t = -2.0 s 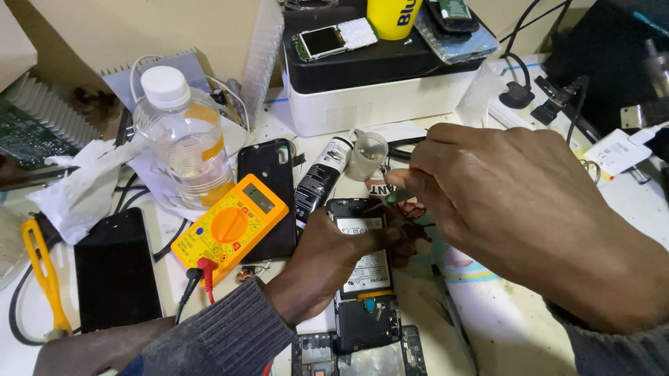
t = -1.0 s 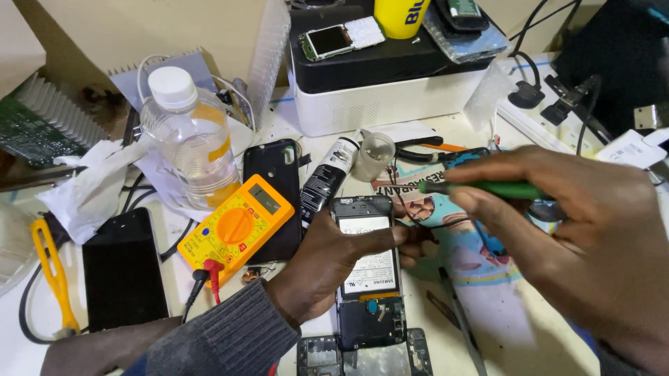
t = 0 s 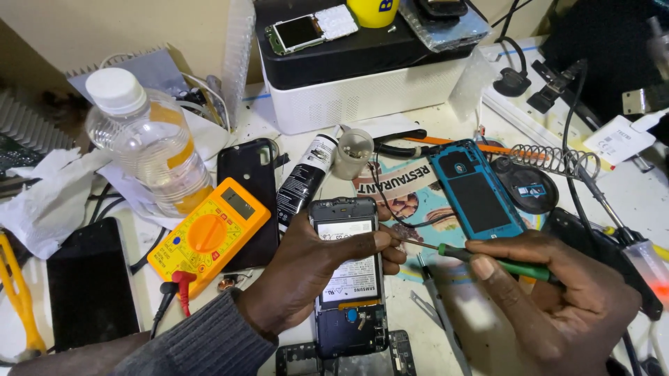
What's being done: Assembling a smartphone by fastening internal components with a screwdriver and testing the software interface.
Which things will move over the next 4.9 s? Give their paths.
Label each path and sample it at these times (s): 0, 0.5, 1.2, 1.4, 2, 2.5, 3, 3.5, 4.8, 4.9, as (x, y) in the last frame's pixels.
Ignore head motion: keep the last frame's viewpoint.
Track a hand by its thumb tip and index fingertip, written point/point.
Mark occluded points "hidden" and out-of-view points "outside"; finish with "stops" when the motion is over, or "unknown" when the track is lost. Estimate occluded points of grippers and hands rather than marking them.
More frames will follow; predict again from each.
green-handled screwdriver: (487, 261) (487, 263) (487, 255) (477, 248) (471, 248) (441, 195) (440, 189) (427, 168) (589, 274) (557, 292)
left hand: (388, 237)/(390, 216) (387, 238)/(390, 216) (389, 242)/(390, 217) (390, 241)/(397, 221) (390, 250)/(400, 239) (388, 255)/(402, 228) (387, 253)/(398, 229) (384, 248)/(397, 231) (372, 235)/(389, 220) (372, 233)/(388, 214)
right hand: (479, 252)/(479, 239) (475, 254)/(478, 237) (475, 246)/(483, 227) (467, 243)/(472, 222) (455, 244)/(457, 227) (427, 208)/(441, 198) (422, 195)/(402, 192) (389, 183)/(410, 143) (555, 249)/(574, 241) (534, 286)/(539, 249)

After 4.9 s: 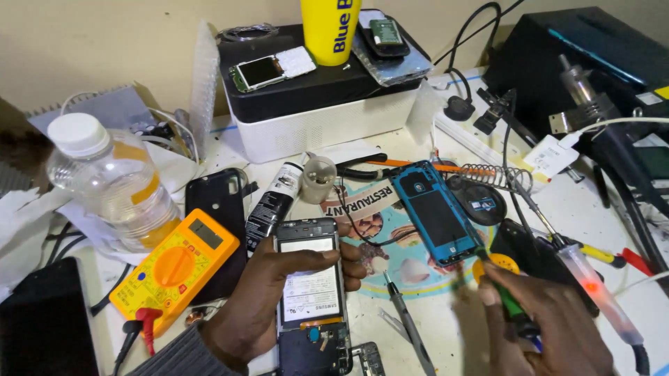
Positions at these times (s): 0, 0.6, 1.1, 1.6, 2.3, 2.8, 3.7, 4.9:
green-handled screwdriver: (506, 298) (469, 266) (474, 278) (442, 296) (438, 301) (431, 299) (363, 174) (348, 186)
left hand: (335, 256)/(350, 236) (336, 257)/(348, 239) (340, 262)/(348, 231) (337, 267)/(348, 233) (341, 264)/(349, 234) (338, 261)/(346, 232) (333, 258)/(340, 201) (339, 259)/(346, 218)
right hand: (486, 294)/(488, 259) (467, 278)/(458, 240) (458, 278)/(468, 261) (435, 312)/(442, 284) (435, 315)/(436, 284) (426, 305)/(430, 285) (343, 174)/(361, 169) (325, 190)/(344, 180)

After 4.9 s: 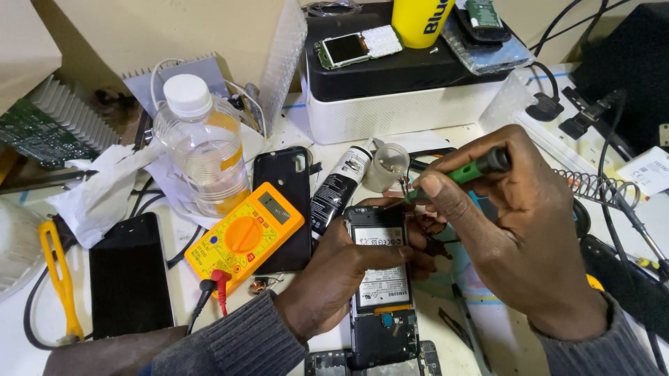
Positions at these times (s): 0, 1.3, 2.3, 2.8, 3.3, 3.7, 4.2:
black Samsung smartphone with exposed battery: (380, 285) (380, 289) (379, 294) (373, 282) (453, 229) (415, 213) (399, 206)
green-handled screwdriver: (454, 178) (437, 173) (441, 176) (453, 185) (473, 183) hidden hidden
left hand: (421, 253)/(427, 212) (414, 257)/(432, 215) (416, 264)/(428, 231) (379, 204)/(411, 202) (376, 197)/(420, 200) (408, 253)/(411, 200) (413, 283)/(385, 186)
right hand: (429, 178)/(446, 170) (414, 168)/(421, 180) (420, 173)/(432, 179) (460, 255)/(440, 225) (461, 248)/(476, 218) (496, 184)/(441, 192) (453, 224)/(454, 206)

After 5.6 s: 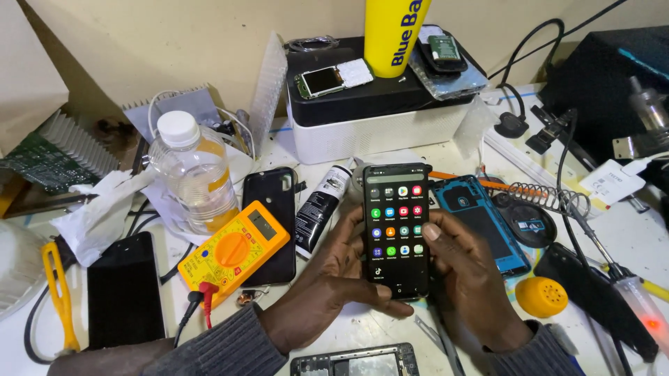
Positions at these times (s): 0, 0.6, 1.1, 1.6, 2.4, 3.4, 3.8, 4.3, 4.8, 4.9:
black Samsung smartphone with exposed battery: (396, 232) (409, 243) (423, 248) (410, 243) (392, 232) stops
left hand: (394, 295)/(388, 203) (398, 300)/(399, 216) (406, 309)/(410, 224) (400, 300)/(399, 218) (387, 298)/(383, 213) (385, 297)/(384, 213) (387, 301)/(381, 209) (396, 308)/(387, 209) (390, 302)/(384, 209) (391, 301)/(383, 208)
right hand: (426, 227)/(405, 227) (431, 228)/(416, 205) (424, 200)/(423, 196) (444, 218)/(425, 214) (416, 294)/(393, 223) (418, 294)/(394, 226) (415, 283)/(395, 224) (420, 229)/(401, 226) (406, 276)/(395, 218) (402, 274)/(395, 220)

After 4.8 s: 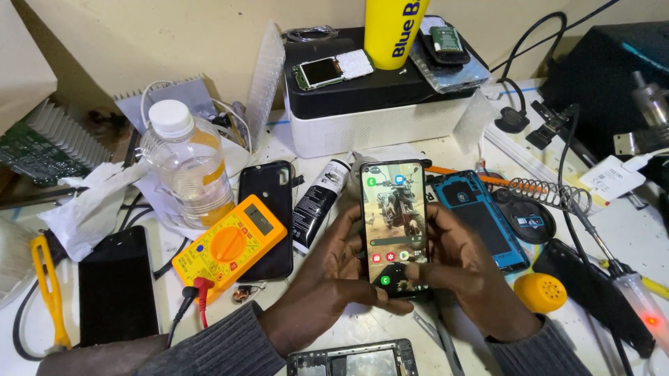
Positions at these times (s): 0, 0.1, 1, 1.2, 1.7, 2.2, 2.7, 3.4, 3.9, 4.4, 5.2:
black Samsung smartphone with exposed battery: (395, 229) (395, 228) (399, 231) (404, 231) (408, 234) (418, 241) (402, 230) (400, 230) (400, 231) (399, 231) (392, 226)
left hand: (389, 297)/(383, 203) (389, 296)/(382, 202) (394, 278)/(389, 205) (396, 284)/(389, 204) (390, 292)/(398, 208) (401, 313)/(404, 218) (397, 280)/(392, 207) (386, 264)/(392, 210) (390, 268)/(395, 208) (391, 271)/(396, 211) (388, 270)/(390, 201)
right hand: (404, 270)/(393, 212) (401, 268)/(394, 214) (435, 222)/(412, 208) (442, 234)/(423, 191) (391, 248)/(416, 195) (422, 209)/(432, 214) (433, 216)/(412, 213) (415, 244)/(407, 205) (428, 226)/(409, 212) (431, 223)/(407, 215) (422, 236)/(398, 219)

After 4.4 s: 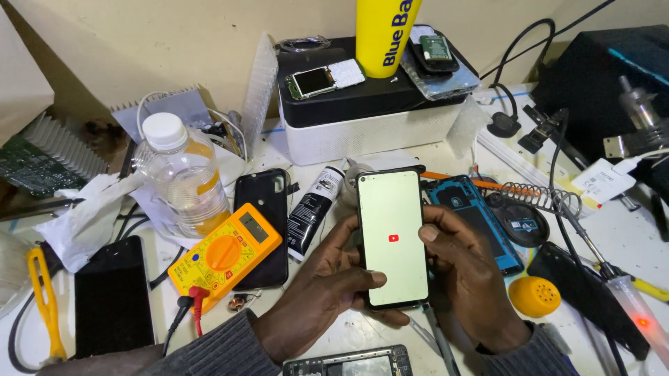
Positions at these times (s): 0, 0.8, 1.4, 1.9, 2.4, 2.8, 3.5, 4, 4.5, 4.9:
black Samsung smartphone with exposed battery: (393, 238) (385, 232) (381, 228) (382, 230) (387, 234) (384, 230) (389, 234) (393, 236) (396, 241) (399, 241)
left hand: (385, 277)/(389, 217) (382, 277)/(383, 208) (374, 280)/(366, 200) (377, 287)/(366, 203) (378, 299)/(379, 208) (382, 304)/(376, 203) (387, 307)/(381, 209) (390, 310)/(383, 213) (396, 313)/(382, 211) (398, 313)/(384, 212)
right hand: (424, 230)/(400, 221) (415, 242)/(392, 226) (388, 291)/(385, 220) (405, 273)/(387, 230) (410, 234)/(397, 237) (405, 275)/(388, 228) (414, 234)/(395, 230) (432, 233)/(420, 218) (429, 227)/(417, 208) (408, 233)/(414, 203)

